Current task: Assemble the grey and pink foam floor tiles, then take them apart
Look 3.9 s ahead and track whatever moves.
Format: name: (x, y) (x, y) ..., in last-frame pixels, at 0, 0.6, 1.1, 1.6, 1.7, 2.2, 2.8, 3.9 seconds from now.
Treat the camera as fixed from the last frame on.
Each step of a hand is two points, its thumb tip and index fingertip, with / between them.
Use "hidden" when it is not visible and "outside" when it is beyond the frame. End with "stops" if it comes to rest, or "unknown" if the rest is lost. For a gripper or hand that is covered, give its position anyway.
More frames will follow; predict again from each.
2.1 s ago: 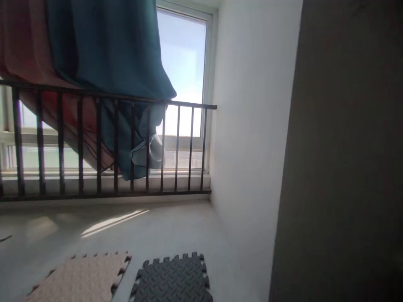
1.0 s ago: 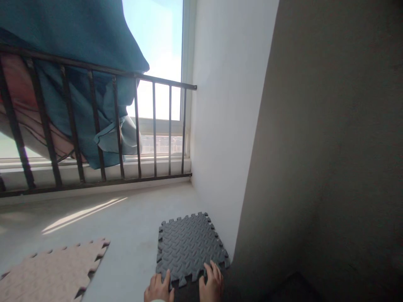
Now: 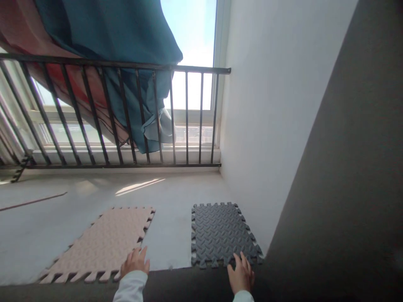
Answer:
grey foam floor tile: (221, 232) (222, 231) (222, 232) (230, 232) (228, 231) (223, 231) stops
pink foam floor tile: (108, 241) (103, 244) (139, 244) (170, 246) (167, 244) (164, 240) (168, 239) (169, 238)
left hand: (143, 260)/(146, 248) (122, 264)/(132, 257) (173, 259)/(176, 248) (209, 264)/(211, 255) (206, 260)/(207, 251) (196, 253)/(197, 246) (194, 258)/(196, 248) (191, 256)/(194, 253)

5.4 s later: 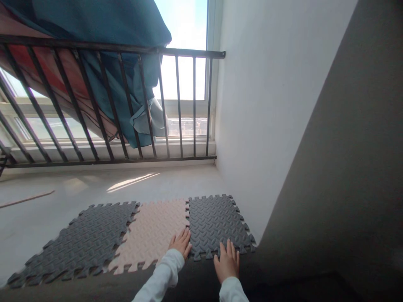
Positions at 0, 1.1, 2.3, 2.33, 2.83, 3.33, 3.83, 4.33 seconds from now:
left hand: (189, 246)/(190, 233) (191, 231)/(187, 223) (188, 225)/(190, 214) (188, 225)/(190, 214) (187, 214)/(187, 207) unknown

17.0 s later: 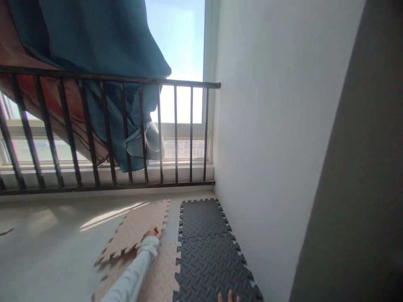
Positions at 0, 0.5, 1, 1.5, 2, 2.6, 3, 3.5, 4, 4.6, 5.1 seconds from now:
pink foam floor tile: (146, 275) (146, 275) (142, 289) (146, 287) stops

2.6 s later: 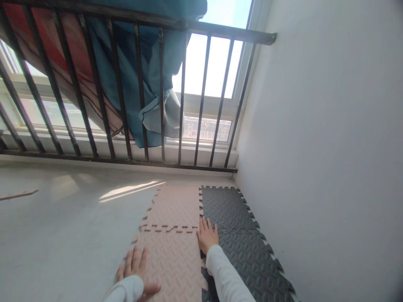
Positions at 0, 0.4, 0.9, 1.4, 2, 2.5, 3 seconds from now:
right hand: (197, 229)/(199, 219) (189, 235)/(196, 220) (182, 239)/(187, 226) (168, 245)/(174, 228) (156, 242)/(165, 226) (147, 240)/(152, 226) (172, 219)/(179, 207)

